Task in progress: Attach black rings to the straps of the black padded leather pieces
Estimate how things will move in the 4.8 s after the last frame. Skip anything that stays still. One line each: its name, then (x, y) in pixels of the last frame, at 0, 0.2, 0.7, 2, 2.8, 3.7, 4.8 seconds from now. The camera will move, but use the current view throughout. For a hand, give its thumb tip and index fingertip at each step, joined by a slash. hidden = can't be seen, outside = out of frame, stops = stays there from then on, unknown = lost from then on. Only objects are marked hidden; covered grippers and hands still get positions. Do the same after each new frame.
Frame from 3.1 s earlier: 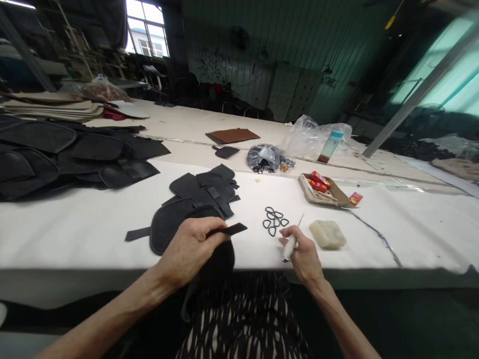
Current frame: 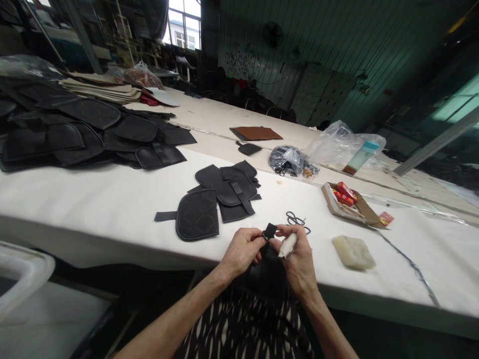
white-handled awl tool: (289, 243) (285, 246) (284, 248) (286, 293) (276, 278) (277, 279) (383, 326)
black padded leather piece with strap: (263, 274) (262, 275) (264, 278) (258, 253) (256, 256) (257, 254) (262, 254)
black D-ring: (267, 237) (266, 238) hidden (262, 259) stops
left hand: (264, 242)/(268, 248) (263, 243)/(269, 249) (265, 245)/(269, 249) (266, 255)/(267, 264) (265, 261)/(265, 276) (264, 257)/(266, 273) (266, 252)/(267, 263)
right hand: (275, 238)/(282, 234) (270, 240)/(278, 235) (271, 244)/(277, 240) (273, 273)/(274, 273) (266, 265)/(271, 268) (267, 265)/(270, 270) (365, 313)/(348, 285)

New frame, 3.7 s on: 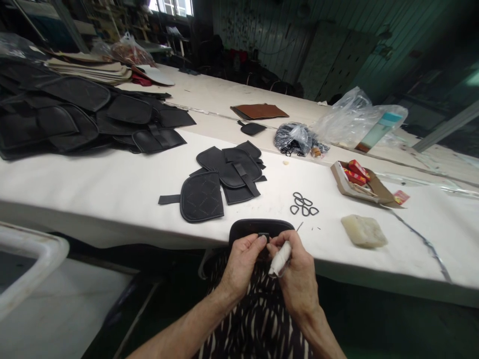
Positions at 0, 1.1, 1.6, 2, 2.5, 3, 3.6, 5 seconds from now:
white-handled awl tool: (282, 256) (395, 300) (477, 288) (436, 250) (414, 239) (431, 251) (361, 260) (330, 254)
black padded leather piece with strap: (261, 233) (266, 234) (267, 226) (273, 220) (271, 221) (277, 228) stops
black D-ring: (263, 236) (265, 235) (269, 226) (274, 223) (271, 223) (277, 227) (276, 229) (277, 232)
left hand: (269, 236)/(271, 251) (271, 231)/(272, 241) (273, 228)/(275, 230) (275, 227)/(280, 227) (270, 227)/(277, 227) (277, 227)/(284, 234) (277, 227)/(284, 234) (280, 228)/(285, 240)
right hand: (272, 244)/(275, 248) (376, 289)/(357, 262) (440, 254)/(433, 266) (413, 231)/(411, 243) (394, 226)/(395, 237) (397, 233)/(400, 243) (343, 244)/(340, 254) (306, 242)/(305, 247)

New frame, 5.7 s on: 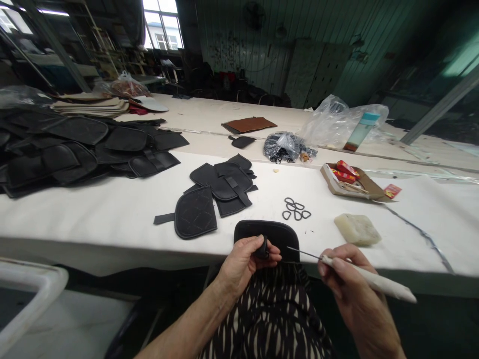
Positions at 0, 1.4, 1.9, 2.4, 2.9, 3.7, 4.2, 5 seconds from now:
white-handled awl tool: (359, 273) hidden hidden (289, 282) (312, 240) (285, 217) (288, 215) (281, 228)
black padded leather piece with strap: (267, 240) (256, 247) hidden hidden hidden hidden hidden hidden
black padded leather piece with strap: (195, 212) (195, 212) (195, 212) (195, 220) (197, 214) (200, 214) (247, 255) (259, 265)
left hand: (267, 236)/(273, 247) (254, 236)/(262, 249) (171, 163)/(178, 166) (152, 243)/(172, 223) (194, 250)/(207, 241) (196, 240)/(202, 234) (250, 216)/(249, 228) (258, 222)/(261, 220)

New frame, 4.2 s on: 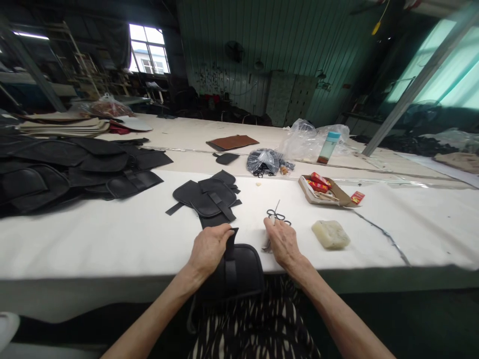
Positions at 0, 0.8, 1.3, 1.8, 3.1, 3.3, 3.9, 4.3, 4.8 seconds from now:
white-handled awl tool: (270, 227) (263, 240) (253, 251) (257, 251) (249, 259) (250, 259) (260, 242) (257, 243) (263, 240)
black padded leather piece with strap: (232, 271) (242, 280) (238, 280) (240, 279) (233, 280) (233, 281) (236, 279) (239, 279) (235, 261)
black D-ring: hidden (252, 226) (247, 232) (245, 231) (239, 235) (239, 239) (240, 240) (239, 243) hidden
left hand: (233, 230)/(233, 242) (242, 236)/(245, 234) (243, 237)/(246, 236) (243, 243)/(245, 224) (240, 236)/(239, 233) (239, 238)/(240, 231) (241, 242)/(243, 235) (239, 243)/(238, 234) (230, 244)/(242, 266)
right hand: (275, 230)/(267, 230) (263, 235)/(256, 233) (255, 238)/(246, 239) (257, 238)/(249, 239) (250, 244)/(241, 245) (250, 245)/(241, 247) (245, 238)/(253, 234) (243, 243)/(250, 238) (247, 234)/(252, 233)

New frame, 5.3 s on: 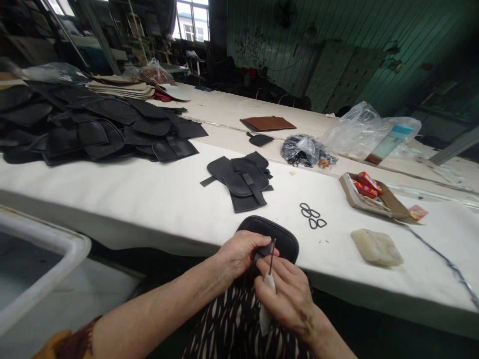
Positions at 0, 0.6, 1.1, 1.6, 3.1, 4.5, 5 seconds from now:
white-handled awl tool: (268, 291) (291, 273) (289, 266) (290, 264) (289, 262) (360, 288) (475, 298)
black padded leather piece with strap: (268, 239) (267, 235) (266, 234) (266, 236) (267, 237) (272, 237) (282, 229)
black D-ring: hidden (270, 238) (271, 236) (272, 237) (271, 241) (272, 233) (285, 227)
left hand: (271, 239)/(274, 245) (275, 239)/(275, 245) (271, 239)/(273, 250) (276, 242)/(281, 246) (273, 243)/(270, 259) (273, 233)/(275, 241) (281, 231)/(287, 229)
right hand: (265, 276)/(255, 286) (280, 250)/(280, 248) (279, 246)/(280, 247) (279, 245)/(283, 251) (277, 245)/(279, 250) (328, 261)/(327, 256) (431, 260)/(423, 273)

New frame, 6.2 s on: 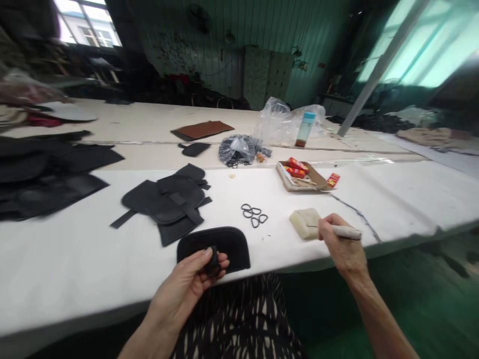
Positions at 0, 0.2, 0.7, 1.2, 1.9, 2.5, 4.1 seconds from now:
white-handled awl tool: (338, 230) (354, 236) (285, 260) (261, 256) (260, 265) (269, 289) hidden
black padded leather piece with strap: (214, 251) (214, 257) (213, 258) (211, 258) (209, 260) (210, 262) hidden
black D-ring: (214, 250) (214, 254) (213, 256) (211, 257) (209, 260) (208, 261) hidden
left hand: (214, 255)/(218, 254) (214, 253)/(218, 258) (213, 256)/(218, 260) (212, 258)/(219, 262) (209, 258)/(217, 265) (207, 258)/(213, 266) (172, 199)/(167, 187)
right hand: (321, 221)/(324, 235) (329, 225)/(332, 236) (276, 245)/(277, 258) (246, 242)/(248, 258) (235, 259)/(238, 268) (241, 274)/(244, 269) unknown

